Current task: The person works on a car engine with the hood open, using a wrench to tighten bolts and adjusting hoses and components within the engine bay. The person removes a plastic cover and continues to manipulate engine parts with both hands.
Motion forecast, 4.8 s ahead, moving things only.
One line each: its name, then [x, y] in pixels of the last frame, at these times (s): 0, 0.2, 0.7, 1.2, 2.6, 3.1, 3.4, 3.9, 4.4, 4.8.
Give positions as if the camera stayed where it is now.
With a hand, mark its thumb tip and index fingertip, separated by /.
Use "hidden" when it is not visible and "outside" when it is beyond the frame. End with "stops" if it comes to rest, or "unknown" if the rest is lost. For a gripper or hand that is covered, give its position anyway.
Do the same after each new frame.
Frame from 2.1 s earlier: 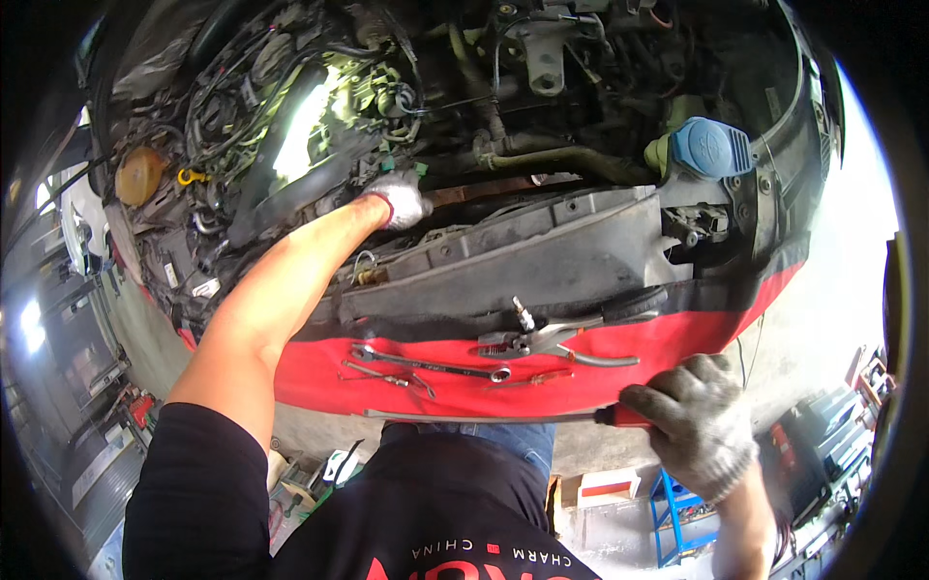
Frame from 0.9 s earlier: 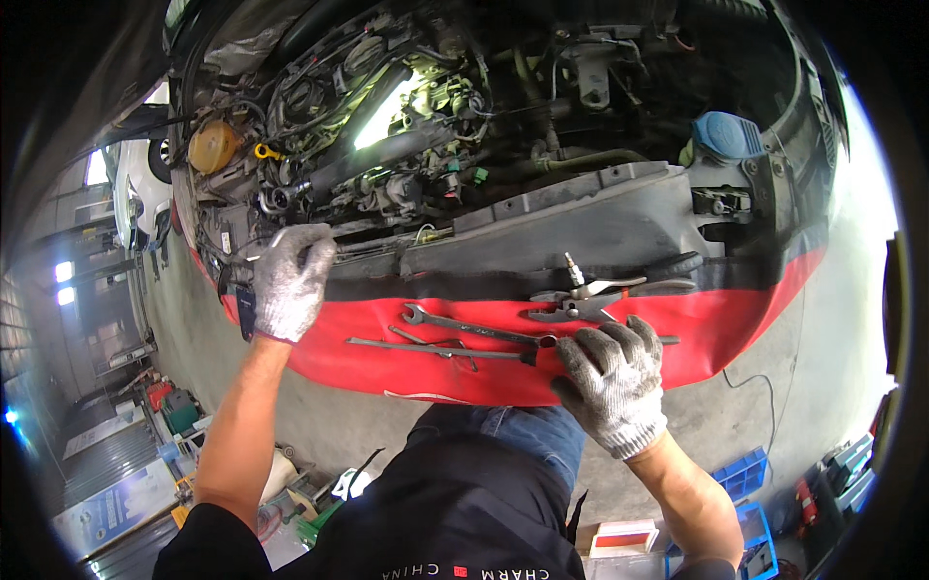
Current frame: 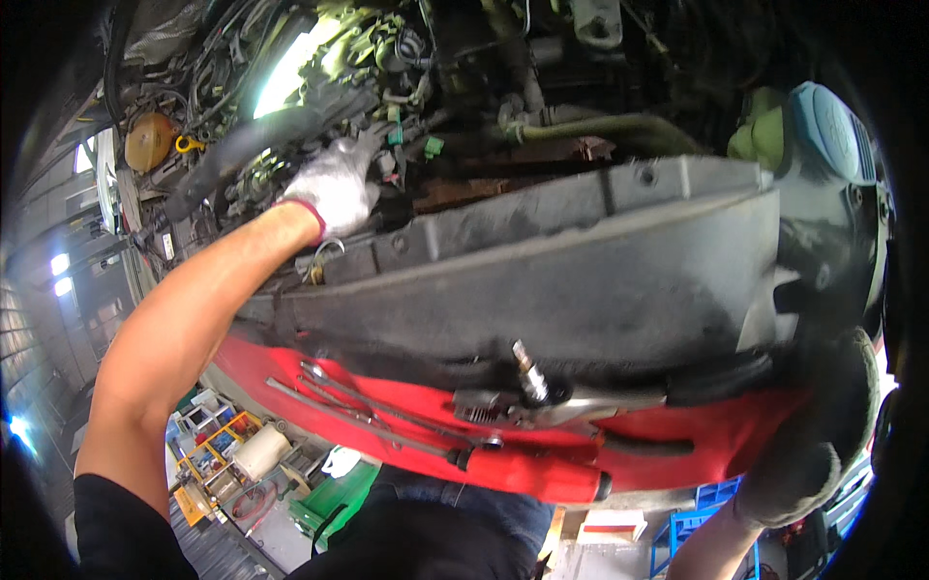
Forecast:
left hand: [368, 185]/[374, 134] [364, 157]/[373, 140] [375, 167]/[370, 175] [388, 176]/[393, 178] [426, 187]/[412, 161] [414, 200]/[384, 184] [408, 149]/[406, 168] [460, 191]/[440, 128] [422, 212]/[408, 194] [239, 294]/[253, 273]
right hand: [811, 485]/[852, 354] [807, 446]/[833, 328] [800, 450]/[830, 352] [799, 423]/[823, 355] [795, 408]/[798, 365] [817, 379]/[811, 346] unknown

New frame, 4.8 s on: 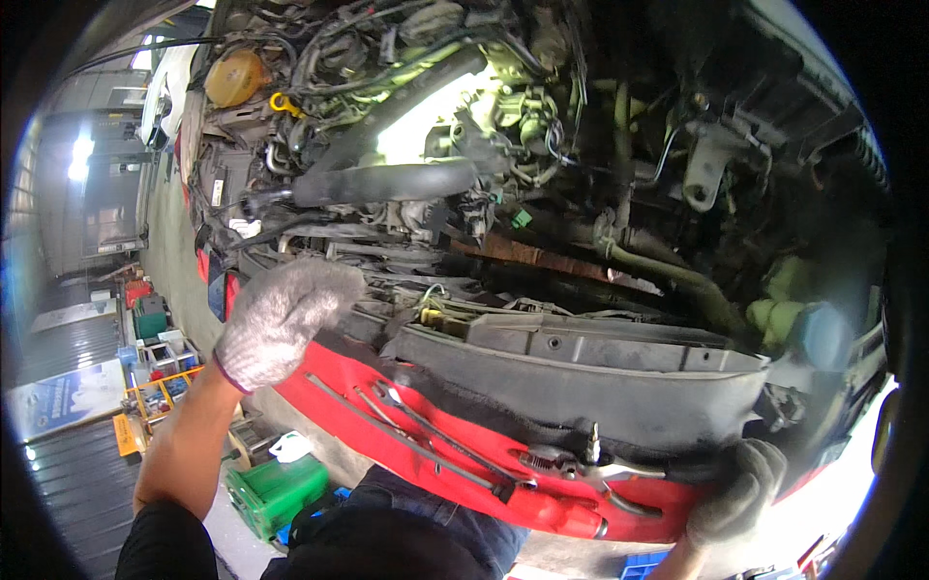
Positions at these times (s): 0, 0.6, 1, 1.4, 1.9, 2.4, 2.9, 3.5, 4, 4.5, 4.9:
black LED bar work light: [404, 104] [404, 104] [385, 135] [384, 114] [260, 94] [360, 41] [330, 33] stops
thin curved black rubber hose: [436, 52] [436, 52] [436, 52] [436, 52] [436, 52] [436, 52] [436, 52] [423, 38] [416, 29] [406, 32] [406, 32]
left hand: [335, 297]/[352, 282] [301, 401]/[307, 388] [329, 191]/[326, 160] [313, 157]/[318, 133] [219, 131]/[224, 104] [304, 79]/[309, 43] [344, 99]/[349, 108] [316, 40]/[327, 43] [364, 76]/[368, 89] [364, 102]/[367, 106] [376, 114]/[388, 116]
right hand: [748, 481]/[744, 452] [777, 452]/[768, 430] [343, 421]/[351, 401] [282, 404]/[286, 388] [258, 341]/[270, 327] [267, 334]/[278, 319] [254, 141]/[269, 125] [472, 54]/[509, 44] [411, 58]/[432, 48] [410, 105]/[430, 98] [421, 101]/[462, 122]

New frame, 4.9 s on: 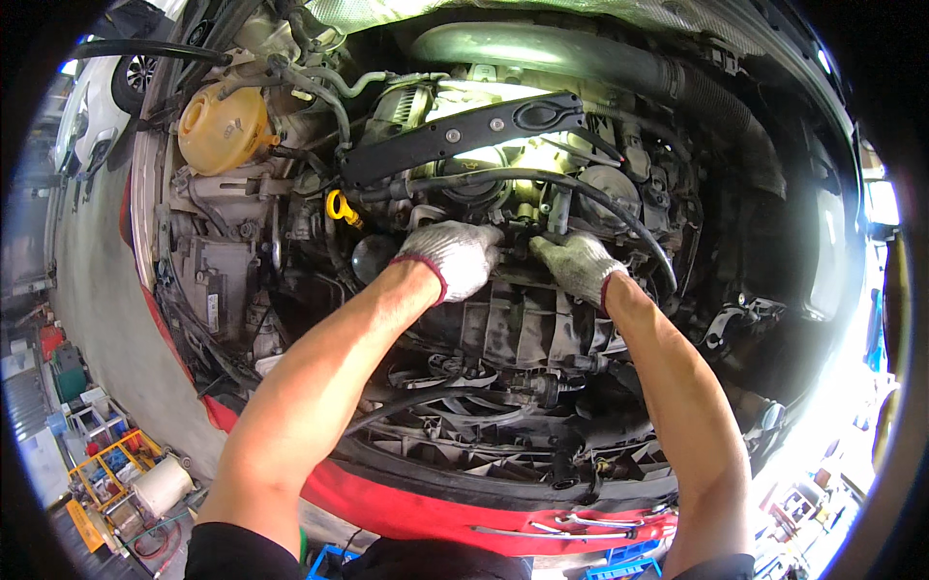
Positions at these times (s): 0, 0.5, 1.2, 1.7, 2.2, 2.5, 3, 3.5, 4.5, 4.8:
left hand: [488, 255]/[486, 248] [498, 257]/[495, 247] [467, 249]/[470, 244] [461, 254]/[472, 242] [469, 254]/[479, 240] [467, 256]/[477, 242] [486, 258]/[471, 246] [493, 260]/[490, 244] [354, 359]/[369, 351] [449, 272]/[458, 267]
right hand: [531, 243]/[554, 262] [533, 252]/[549, 261] [521, 251]/[543, 265] [522, 251]/[544, 264] [525, 264]/[540, 256] [525, 249]/[546, 266] [527, 251]/[550, 262] [577, 282]/[583, 263] [605, 503]/[612, 513] [593, 481]/[607, 488]

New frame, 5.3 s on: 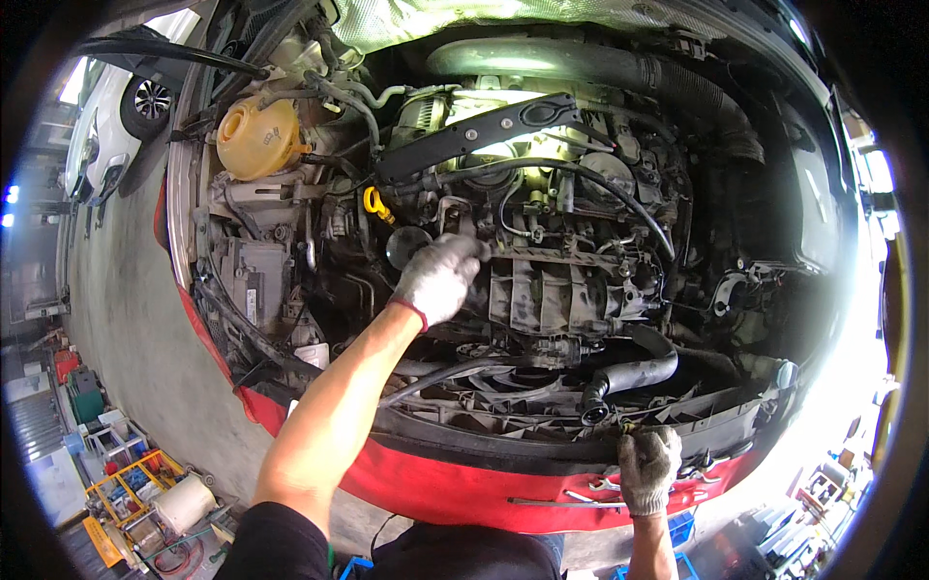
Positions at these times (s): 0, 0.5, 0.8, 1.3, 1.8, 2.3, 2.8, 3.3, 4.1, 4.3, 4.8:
black LED bar work light: [479, 133] [479, 133] [479, 133] [479, 133] [479, 133] [479, 133] [479, 133] [479, 133] [348, 219] [340, 241] [392, 220]
smartphone: [293, 412] [293, 412] [293, 412] [293, 412] [293, 412] [313, 424] [194, 245] [200, 216] stops
left hand: [476, 263]/[483, 249] [473, 319]/[487, 270] [332, 313]/[339, 290] [434, 310]/[420, 293] [269, 385]/[261, 365] [335, 453]/[281, 410] [220, 270]/[185, 262] [297, 171]/[273, 143] [304, 284]/[295, 249] [306, 295]/[292, 257] [344, 269]/[332, 229]
right hand: [625, 443]/[634, 445] [629, 437]/[636, 442] [630, 434]/[638, 439] [639, 430]/[645, 441] [640, 427]/[647, 439] [638, 420]/[645, 420] [635, 422]/[639, 420] [633, 430]/[638, 442] [644, 428]/[647, 439] [645, 423]/[648, 437] [649, 424]/[654, 432]

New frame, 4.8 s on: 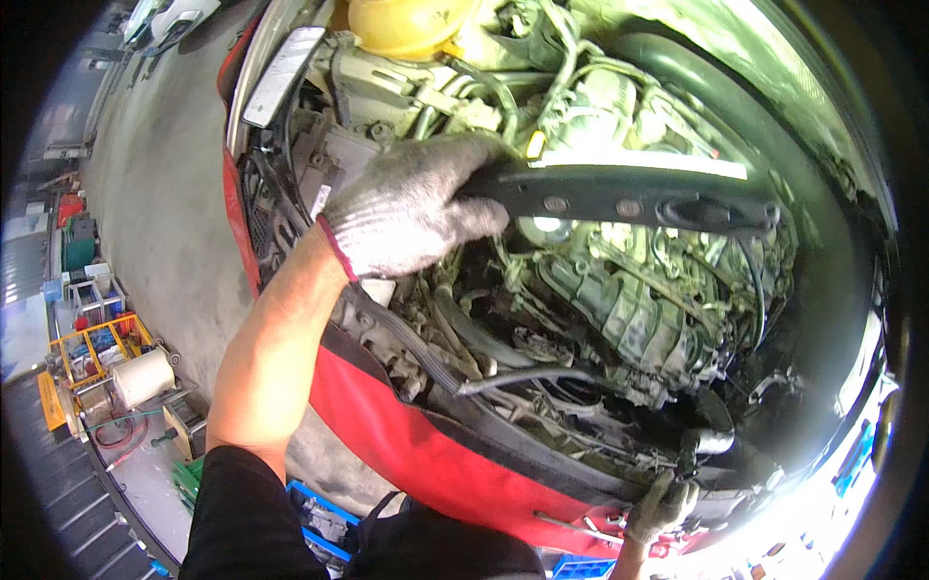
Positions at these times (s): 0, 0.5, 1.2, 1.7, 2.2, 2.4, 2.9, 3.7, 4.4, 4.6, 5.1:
black LED bar work light: [610, 197] [623, 302] [720, 356] [752, 260] [699, 236] [655, 250] [608, 274] [694, 224] [721, 184] [775, 306] [775, 306]
left hand: [500, 217]/[494, 159] [523, 306]/[506, 222] [585, 382]/[563, 294] [641, 291]/[629, 203] [565, 250]/[559, 171] [503, 237]/[512, 158] [446, 233]/[434, 170] [551, 188]/[559, 121] [643, 140]/[652, 92] [571, 250]/[567, 221] [442, 484]/[449, 473]
right hand: [673, 474]/[672, 483] [669, 466]/[667, 477] [659, 470]/[656, 486] [655, 472]/[654, 486] [654, 478]/[654, 484] [658, 476]/[657, 482] [664, 475]/[663, 481] [652, 479]/[652, 486] [648, 475]/[651, 484] [649, 468]/[650, 479] [634, 539]/[644, 529]

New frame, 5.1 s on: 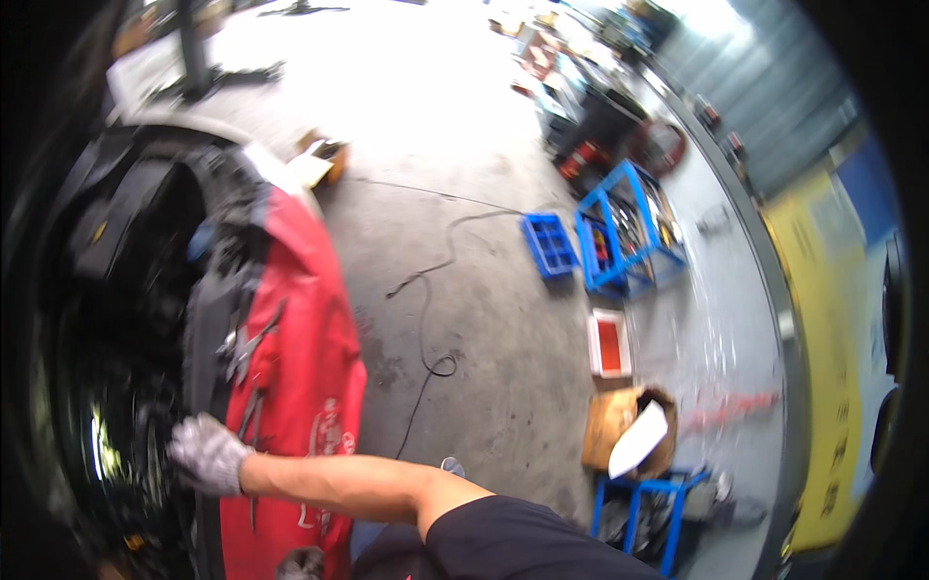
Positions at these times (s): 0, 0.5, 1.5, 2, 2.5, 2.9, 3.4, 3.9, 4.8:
chrome bit socket: hidden hidden hidden hidden [465, 445] [589, 549] [607, 579] outside hidden
left hand: [302, 566]/[306, 555] [330, 532]/[327, 542] [230, 340]/[218, 337] [278, 355]/[273, 357] [465, 452]/[471, 443] [595, 554]/[582, 537] [626, 549]/[614, 546] outside outside
right hand: [187, 473]/[186, 460] [584, 452]/[585, 456] [478, 344]/[481, 353] [324, 370]/[292, 331] [467, 463]/[459, 467] [599, 554]/[577, 562] outside outside outside

